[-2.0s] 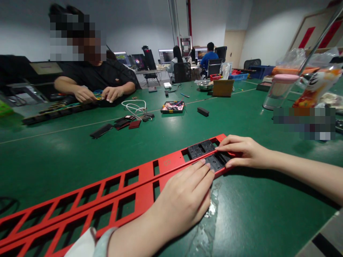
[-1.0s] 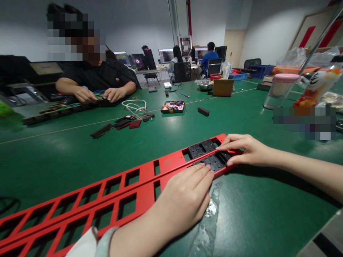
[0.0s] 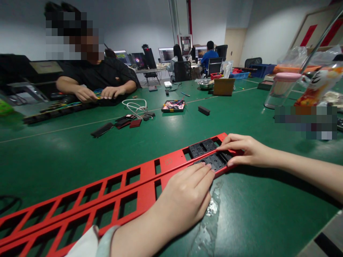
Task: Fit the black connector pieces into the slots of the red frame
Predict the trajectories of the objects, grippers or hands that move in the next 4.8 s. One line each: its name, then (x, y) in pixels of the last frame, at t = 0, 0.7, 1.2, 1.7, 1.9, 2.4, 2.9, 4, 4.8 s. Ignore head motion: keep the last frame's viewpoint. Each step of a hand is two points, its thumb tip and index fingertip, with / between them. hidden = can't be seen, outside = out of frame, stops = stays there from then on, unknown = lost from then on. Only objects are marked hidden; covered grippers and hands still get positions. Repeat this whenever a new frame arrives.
black connector piece: (199, 148) (199, 148) (199, 148) (199, 148) (199, 148) (199, 148) (192, 149) hidden (188, 140)
black connector piece: (194, 151) (194, 151) (194, 151) (194, 151) (194, 151) (194, 151) (187, 151) (181, 137) (179, 145)
left hand: (210, 190)/(217, 175) (209, 191)/(218, 176) (209, 190)/(218, 176) (210, 190)/(218, 177) (209, 191)/(218, 176) (210, 194)/(218, 177) (209, 194)/(216, 182) (209, 195)/(218, 181) (195, 185)/(210, 168)
right hand: (230, 167)/(217, 151) (229, 162)/(217, 156) (229, 163)/(217, 156) (230, 163)/(219, 158) (229, 162)/(220, 159) (207, 155)/(197, 136) (187, 155)/(199, 146) (176, 141)/(186, 133) (193, 172)/(199, 149)

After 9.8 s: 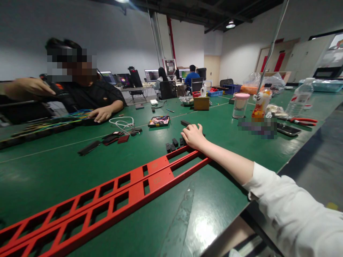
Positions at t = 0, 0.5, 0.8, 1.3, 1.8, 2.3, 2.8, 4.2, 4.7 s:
black connector piece: (175, 143) (175, 143) (175, 145) (175, 147) (173, 144) (176, 156) (175, 157) (174, 158) (173, 158)
right hand: (182, 134)/(184, 134) (178, 140)/(174, 139) (176, 146)/(172, 143) (174, 152)/(171, 149) (175, 150)/(169, 140) (179, 160)/(171, 151) (179, 162)/(171, 153) (178, 162)/(170, 155) (177, 163)/(170, 157)

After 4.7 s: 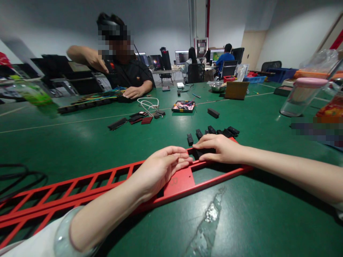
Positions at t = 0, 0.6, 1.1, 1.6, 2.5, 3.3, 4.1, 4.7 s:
black connector piece: (199, 133) (199, 133) (199, 133) (199, 133) (201, 137) (205, 144) (204, 149) (205, 149)
left hand: (182, 159)/(185, 153) (182, 159)/(186, 153) (189, 160)/(191, 156) (194, 170)/(199, 166) (194, 163)/(195, 158) (192, 163)/(193, 162) (190, 159)/(186, 169) (191, 162)/(186, 156)
right hand: (201, 161)/(193, 151) (201, 161)/(194, 155) (201, 159)/(194, 156) (203, 146)/(194, 144) (202, 139)/(197, 132) (210, 151)/(202, 135) (209, 156)/(200, 139) (209, 156)/(200, 140)

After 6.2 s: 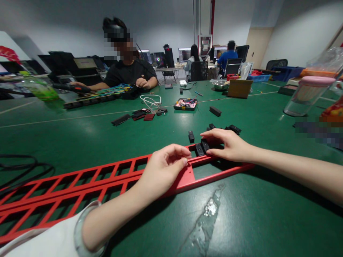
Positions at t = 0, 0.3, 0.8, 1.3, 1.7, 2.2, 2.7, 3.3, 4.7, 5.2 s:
black connector piece: (191, 136) (191, 136) (191, 136) (191, 136) (191, 136) (191, 136) (191, 136) (191, 136) (209, 147) (209, 148)
left hand: (192, 161)/(190, 155) (192, 160)/(190, 155) (191, 160)/(189, 159) (193, 158)/(190, 160) (188, 151)/(183, 166) (195, 169)/(198, 164) (206, 195)/(210, 168) (206, 200)/(209, 173) (202, 193)/(203, 165) (202, 191)/(204, 165)
right hand: (209, 154)/(200, 138) (209, 154)/(201, 138) (209, 155)/(200, 138) (209, 155)/(200, 140) (208, 155)/(201, 146) (208, 152)/(201, 151) (208, 153)/(199, 150) (191, 140)/(185, 132) (212, 157)/(202, 142) (211, 156)/(201, 142)

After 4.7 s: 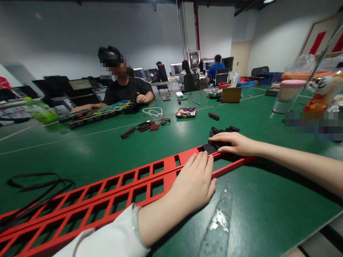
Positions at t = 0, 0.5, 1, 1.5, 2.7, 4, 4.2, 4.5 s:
black connector piece: (214, 131) (214, 131) (214, 131) (214, 131) (213, 132) (219, 140) stops
right hand: (220, 152)/(209, 141) (219, 151)/(208, 141) (219, 150)/(208, 140) (219, 150)/(208, 142) (211, 135)/(209, 133) (223, 146)/(213, 135) (223, 145)/(212, 133) (222, 148)/(211, 134)

